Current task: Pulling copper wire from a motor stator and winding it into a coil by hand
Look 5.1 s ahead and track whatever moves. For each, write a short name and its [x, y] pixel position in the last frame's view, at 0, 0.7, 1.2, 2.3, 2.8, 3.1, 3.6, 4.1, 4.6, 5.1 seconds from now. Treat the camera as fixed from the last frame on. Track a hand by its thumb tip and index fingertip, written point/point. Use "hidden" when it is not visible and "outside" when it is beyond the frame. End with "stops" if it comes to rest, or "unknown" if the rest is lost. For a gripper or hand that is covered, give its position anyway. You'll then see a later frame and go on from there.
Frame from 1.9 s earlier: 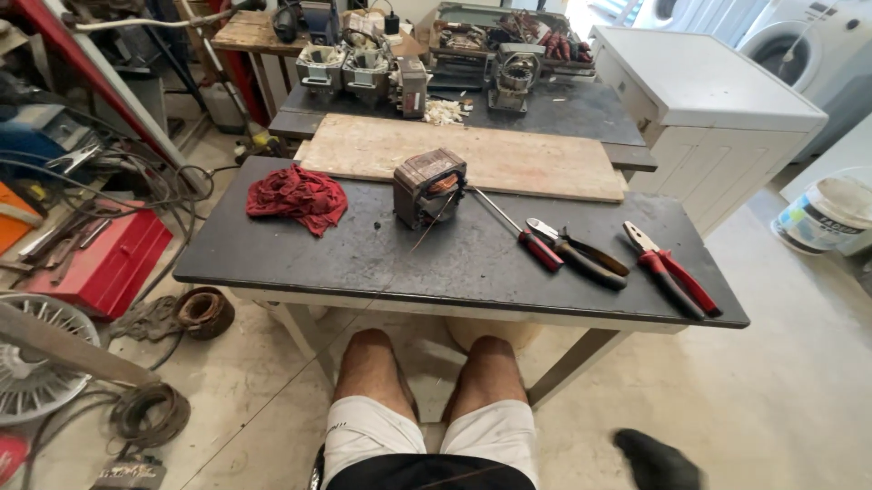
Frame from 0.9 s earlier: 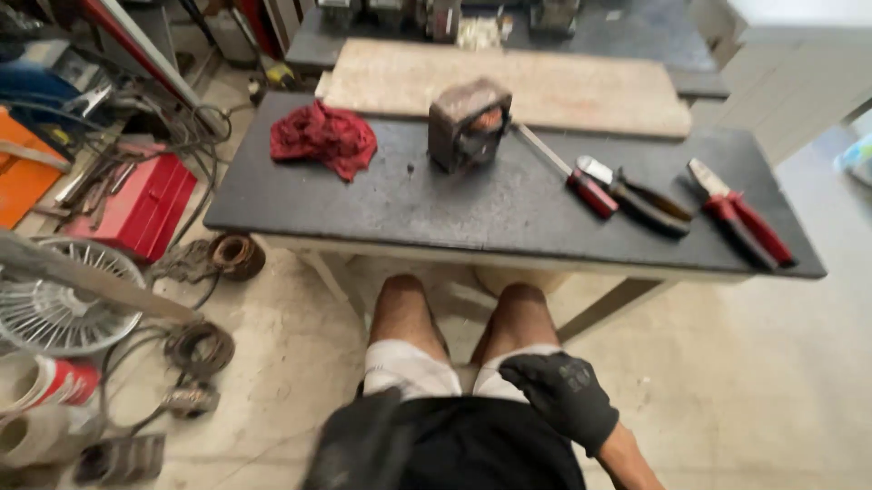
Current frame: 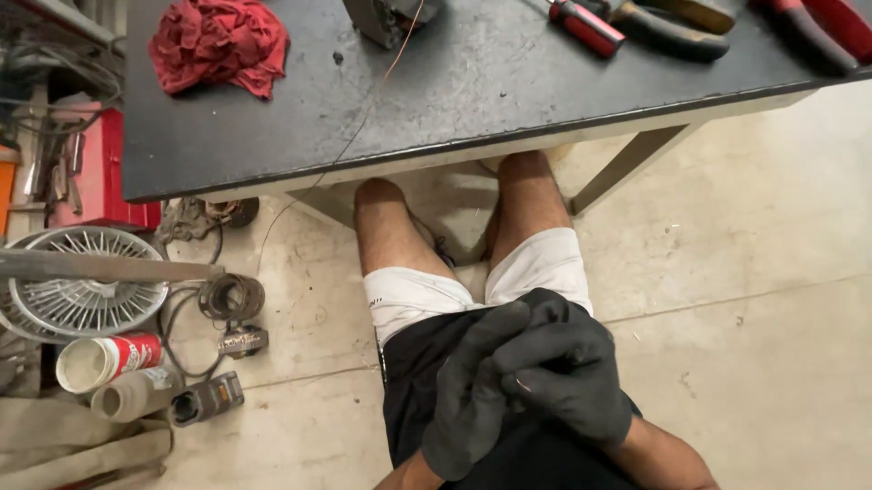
thin copper wire: [262, 252] [263, 253] [264, 261] [216, 363] [194, 410] [206, 435] [229, 428] [375, 413] [347, 333] [321, 353]
left hand: [493, 363]/[517, 315] [526, 366]/[538, 321] [525, 354]/[538, 314] [494, 300]/[500, 281] [516, 327]/[523, 305] [446, 322]/[470, 294] [488, 301]/[512, 257] [491, 282]/[529, 258] [371, 244]/[417, 225] [377, 240]/[424, 221]
right hand: [509, 371]/[499, 363] [527, 365]/[526, 376] [562, 323]/[555, 338] [597, 273]/[567, 257] [595, 296]/[574, 283] [763, 237]/[724, 213] [534, 277]/[527, 255] [510, 281]/[499, 265] [498, 336]/[474, 330] [526, 324]/[519, 267]

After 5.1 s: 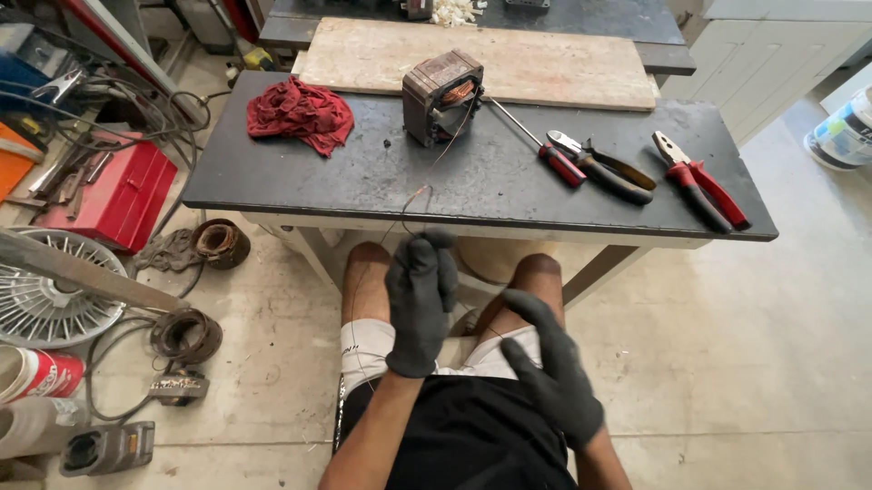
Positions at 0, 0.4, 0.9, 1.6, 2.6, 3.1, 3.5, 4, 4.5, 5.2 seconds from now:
thin copper wire: [354, 320] [344, 330] [350, 324] [385, 212] [373, 240] [375, 240] [373, 243] [370, 246] [369, 247] [377, 249]
left hand: [420, 242]/[450, 241] [416, 248]/[447, 247] [401, 237]/[417, 238] [346, 260]/[372, 223] [356, 260]/[375, 279] [366, 277]/[374, 261] [369, 272]/[360, 256] [372, 280]/[378, 264] [341, 271]/[361, 264] [343, 258]/[358, 245]
right hand: [505, 341]/[505, 298] [479, 370]/[465, 349] [474, 363]/[472, 389] [496, 371]/[495, 398] [517, 365]/[516, 392] [498, 377]/[503, 405] [490, 381]/[503, 405] [495, 386]/[496, 411] [492, 383]/[497, 408] [513, 355]/[518, 384]

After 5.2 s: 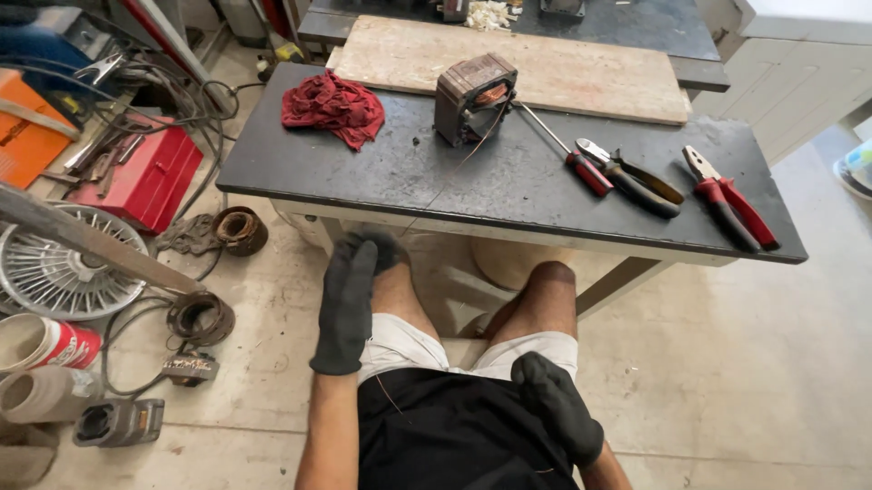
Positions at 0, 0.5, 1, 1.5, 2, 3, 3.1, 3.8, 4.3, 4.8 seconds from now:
thin copper wire: [402, 242] [379, 320] [412, 263] [398, 276] [394, 285] [421, 293] [422, 288] [460, 304] [528, 299] [512, 305]
left hand: [370, 248]/[385, 237] [504, 310]/[529, 322] [460, 273]/[494, 290] [444, 280]/[476, 284] [434, 286]/[463, 280] [446, 288]/[474, 290] [449, 289]/[476, 289] [527, 354]/[538, 310] [519, 310]/[528, 292] [507, 303]/[518, 289]
right hand: [528, 358]/[532, 388] [529, 293]/[545, 326] [520, 354]/[508, 324] [513, 354]/[492, 337] [497, 370]/[476, 351] [500, 365]/[489, 351] [498, 367]/[488, 355] [566, 326]/[549, 332] [545, 299]/[544, 290] [531, 299]/[524, 285]

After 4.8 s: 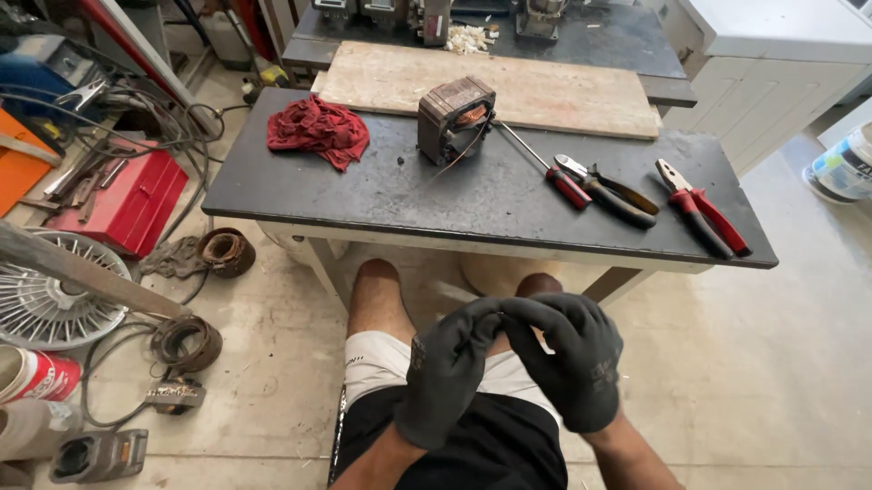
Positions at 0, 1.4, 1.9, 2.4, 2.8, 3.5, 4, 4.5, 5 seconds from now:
thin copper wire: [497, 320] [492, 365] [502, 379] [497, 404] [493, 357] [426, 328] [419, 326] [422, 334] [417, 321]
left hand: [492, 318]/[502, 303] [468, 309]/[494, 292] [486, 332]/[521, 317] [472, 310]/[499, 308] [406, 282]/[436, 278] [336, 242]/[367, 236] [314, 244]/[343, 235] [329, 255]/[319, 247] [321, 250]/[321, 245]
right hand: [516, 313]/[508, 300] [511, 325]/[494, 318] [492, 334]/[487, 342] [496, 328]/[476, 353] [486, 362]/[476, 378] [506, 356]/[501, 384] [495, 393]/[484, 388] [509, 390]/[506, 403] [514, 377]/[501, 376]

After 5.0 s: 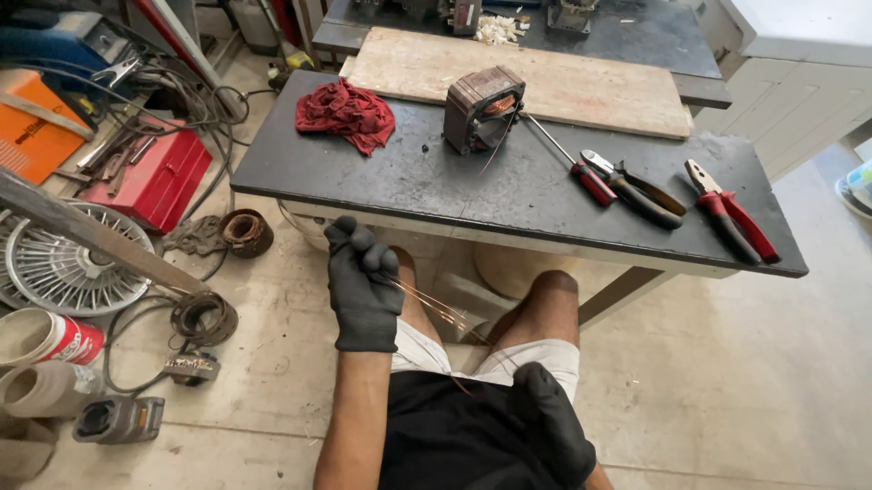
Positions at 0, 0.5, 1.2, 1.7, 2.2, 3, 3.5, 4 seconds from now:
thin copper wire: [433, 305] [411, 309] [487, 296] [481, 318] [580, 276] [534, 341] [673, 306] [668, 308]
left hand: [344, 229]/[344, 223] [352, 235]/[384, 226] [465, 276]/[505, 273] [471, 294]/[503, 301] [534, 343]/[532, 297] [522, 354]/[521, 382] [443, 356]/[427, 330] [489, 378]/[486, 397]
right hand: [527, 367]/[513, 365] [549, 358]/[543, 337] [499, 326]/[484, 353] [499, 336]/[518, 364] [582, 284]/[560, 310] [585, 290]/[551, 298] [637, 317]/[636, 331] [637, 319]/[636, 329]

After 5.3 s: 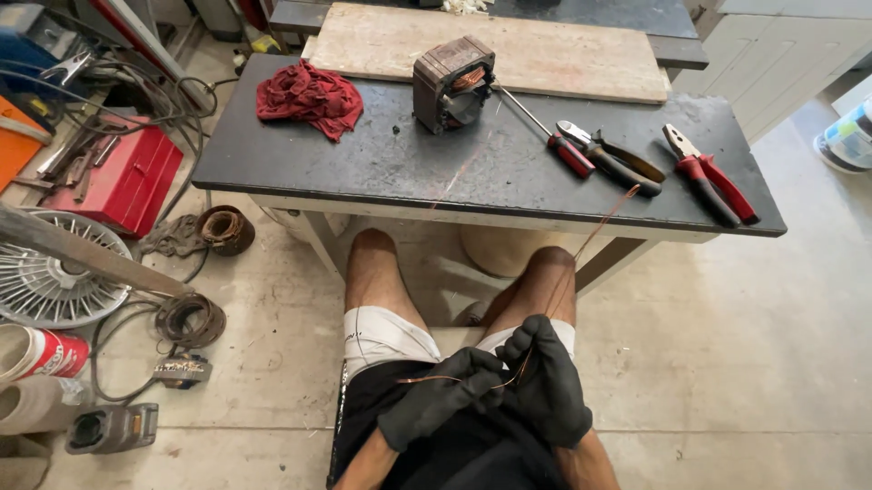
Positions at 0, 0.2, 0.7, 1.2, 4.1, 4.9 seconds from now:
thin copper wire: [518, 372] [518, 372] [507, 366] [492, 330] [466, 345] [528, 327]
left hand: [493, 377]/[500, 376] [467, 367]/[487, 376] [495, 374]/[488, 385] [495, 378]/[500, 376] [438, 225]/[431, 277] [451, 298]/[483, 277]
right hand: [535, 315]/[534, 331] [531, 317]/[539, 337] [500, 338]/[490, 351] [488, 341]/[474, 352] [483, 450]/[473, 467] [500, 366]/[499, 333]

